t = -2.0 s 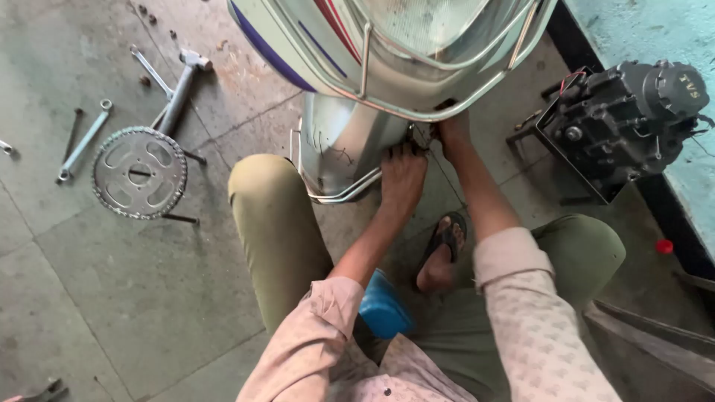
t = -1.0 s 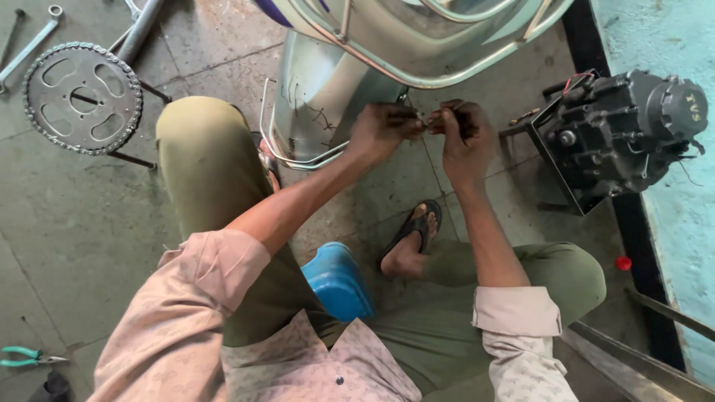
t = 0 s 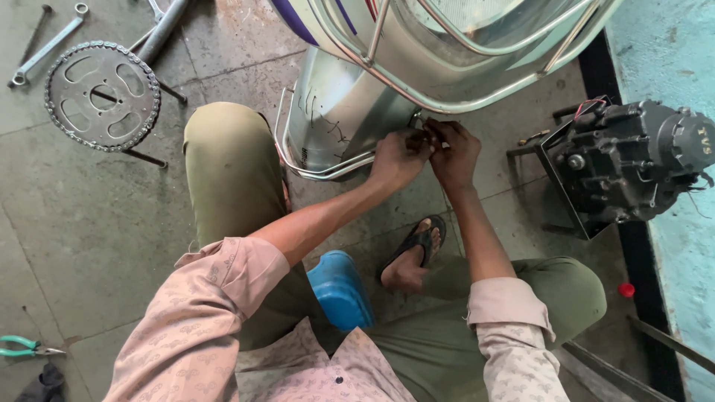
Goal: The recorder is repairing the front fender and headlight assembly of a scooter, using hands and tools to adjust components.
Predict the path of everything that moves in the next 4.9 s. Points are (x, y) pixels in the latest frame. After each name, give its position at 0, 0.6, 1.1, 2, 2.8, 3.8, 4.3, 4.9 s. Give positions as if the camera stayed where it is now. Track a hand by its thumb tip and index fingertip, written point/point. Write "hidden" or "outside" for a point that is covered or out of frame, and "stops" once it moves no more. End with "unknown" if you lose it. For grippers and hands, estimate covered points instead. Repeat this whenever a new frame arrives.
chrome tubular fender guard: (324, 174) (319, 168) (311, 170) (311, 170) (285, 164) hidden hidden (301, 163)
left hand: (432, 149)/(426, 140) (426, 137)/(417, 120) (461, 137)/(456, 128) (462, 132)/(473, 110) (430, 123)/(431, 108) (449, 239)/(451, 217) (521, 268)/(524, 236) (447, 179)/(442, 150)
right hand: (432, 132)/(429, 118) (433, 122)/(434, 114) (448, 146)/(445, 143) (469, 118)/(458, 118) (453, 107)/(450, 112) unknown

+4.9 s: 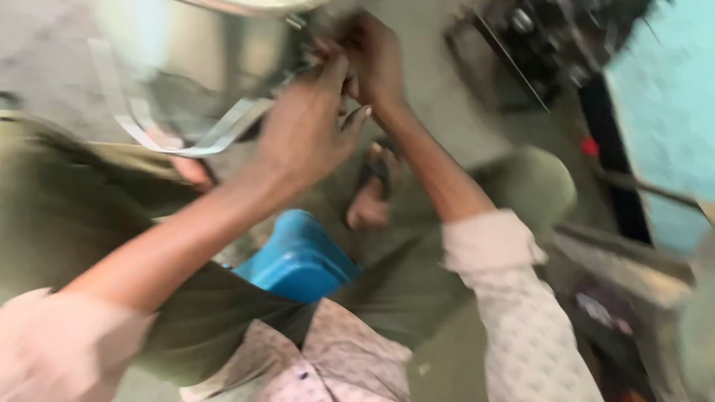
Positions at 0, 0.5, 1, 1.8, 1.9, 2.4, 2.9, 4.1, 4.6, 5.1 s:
chrome tubular fender guard: (201, 147) (212, 161) (212, 163) (216, 163) (215, 163) (217, 170) (338, 206) (338, 206) (271, 239) (210, 159)
left hand: (368, 115)/(351, 81) (341, 109)/(324, 56) (343, 117)/(322, 56) (345, 113)/(324, 61) (341, 110)/(323, 60) (328, 52)/(323, 47) (337, 57)/(324, 4) (378, 11)/outside (345, 59)/(342, 30) (356, 55)/(346, 28)
right hand: (329, 32)/(341, 36) (335, 56)/(339, 48) (335, 60)/(329, 47) (332, 49)/(330, 45) (331, 48)/(328, 42) (339, 52)/(337, 38) (343, 51)/(349, 45) (384, 6)/(372, 31) (357, 45)/(352, 49) (353, 51)/(347, 29)

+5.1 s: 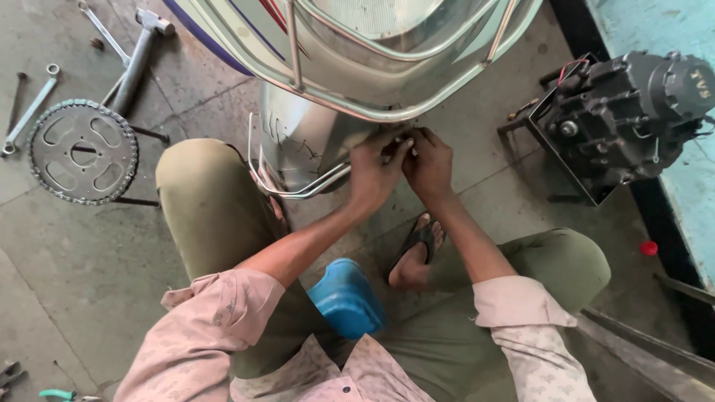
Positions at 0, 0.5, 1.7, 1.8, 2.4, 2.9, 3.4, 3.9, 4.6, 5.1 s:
chrome tubular fender guard: (302, 192) (302, 176) (304, 184) (305, 186) (309, 197) (350, 227) stops
left hand: (408, 145)/(404, 127) (399, 148)/(396, 135) (393, 152)/(393, 147) (394, 152)/(392, 147) (402, 135)/(403, 117) (414, 138)/(410, 113) (431, 144)/(434, 107) (443, 134)/(443, 88) (415, 121)/(415, 108) (407, 110)/(409, 100)
right hand: (407, 142)/(405, 126) (405, 138)/(404, 119) (403, 138)/(397, 126) (402, 133)/(398, 122) (408, 132)/(409, 122) (412, 131)/(417, 128) (434, 138)/(430, 136) (440, 132)/(439, 124) (412, 107)/(409, 111) (416, 100)/(412, 105)

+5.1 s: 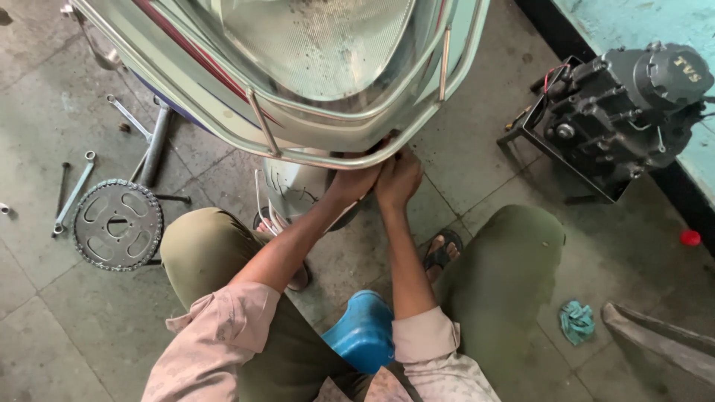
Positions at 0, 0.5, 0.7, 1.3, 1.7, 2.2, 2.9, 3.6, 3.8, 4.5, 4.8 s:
chrome tubular fender guard: (275, 231) (275, 231) (275, 231) (275, 231) (316, 229) (320, 235) (326, 214) (271, 245) (276, 251) (292, 247) (294, 242)
left hand: (385, 150)/(387, 140) (371, 157)/(369, 156) (335, 183)/(317, 162) (335, 178)/(272, 125) (327, 163)/(274, 130) (275, 162)/(264, 170) (273, 192)/(272, 194) (387, 192)/(390, 179) (386, 196)/(389, 181) (387, 211)/(383, 205) (388, 208)/(382, 204)
right hand: (390, 141)/(389, 145) (384, 146)/(383, 145) (410, 140)/(408, 136) (398, 159)/(398, 172) (384, 174)/(381, 182) (385, 177)/(382, 191) (419, 175)/(405, 178) (394, 179)/(396, 176) (402, 173)/(400, 164) (392, 166)/(392, 160) (393, 161)/(393, 155)

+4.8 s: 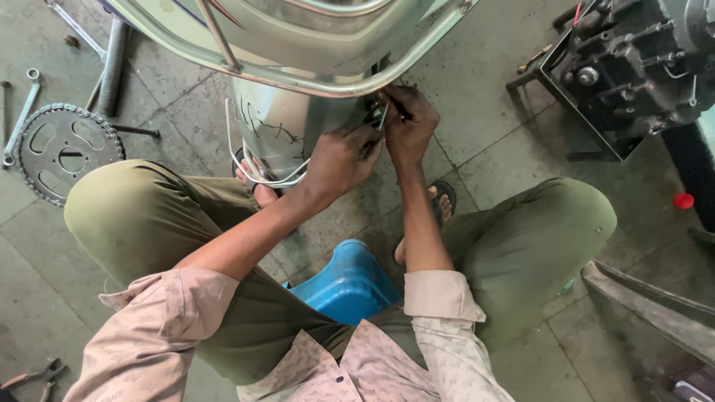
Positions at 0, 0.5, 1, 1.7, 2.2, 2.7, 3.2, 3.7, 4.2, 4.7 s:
chrome tubular fender guard: (277, 182) (278, 181) (277, 183) (275, 184) (253, 181) (292, 185) stops
left hand: (379, 145)/(373, 141) (376, 144)/(373, 137) (374, 144)/(369, 138) (375, 131)/(371, 119) (354, 127)/(364, 111) (364, 125)/(356, 65) (365, 130)/(346, 76) (379, 112)/(368, 62) (372, 107)/(355, 38) (367, 100)/(352, 47)
right hand: (385, 92)/(386, 84) (385, 94)/(386, 84) (386, 97)/(384, 88) (381, 98)/(381, 86) (378, 100)/(372, 85) (367, 110)/(372, 81) (355, 107)/(374, 91) (376, 98)/(375, 86) (373, 95)/(371, 81) (376, 90)/(374, 87)

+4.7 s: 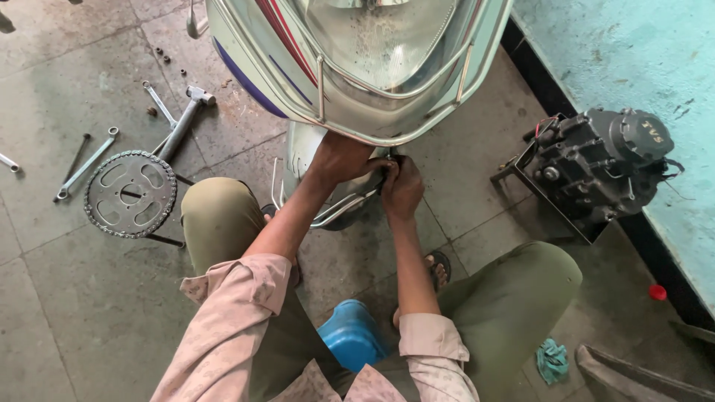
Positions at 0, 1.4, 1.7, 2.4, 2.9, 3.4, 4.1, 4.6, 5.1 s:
chrome tubular fender guard: (324, 220) (296, 209) (305, 206) (303, 208) (289, 208) (288, 208) (306, 204) stops
left hand: (387, 165)/(381, 128) (399, 160)/(398, 151) (388, 182)/(390, 179) (388, 182)/(385, 180) (381, 174)/(386, 168) (385, 176)/(390, 168) (377, 177)/(388, 170) (387, 177)/(389, 178) (378, 174)/(377, 178)
right hand: (394, 159)/(393, 158) (408, 158)/(405, 152) (409, 153)/(409, 147) (404, 153)/(404, 147) (399, 158)/(399, 147) (393, 167)/(400, 151) (411, 164)/(410, 157) (416, 161)/(416, 158) (416, 160)/(418, 157)

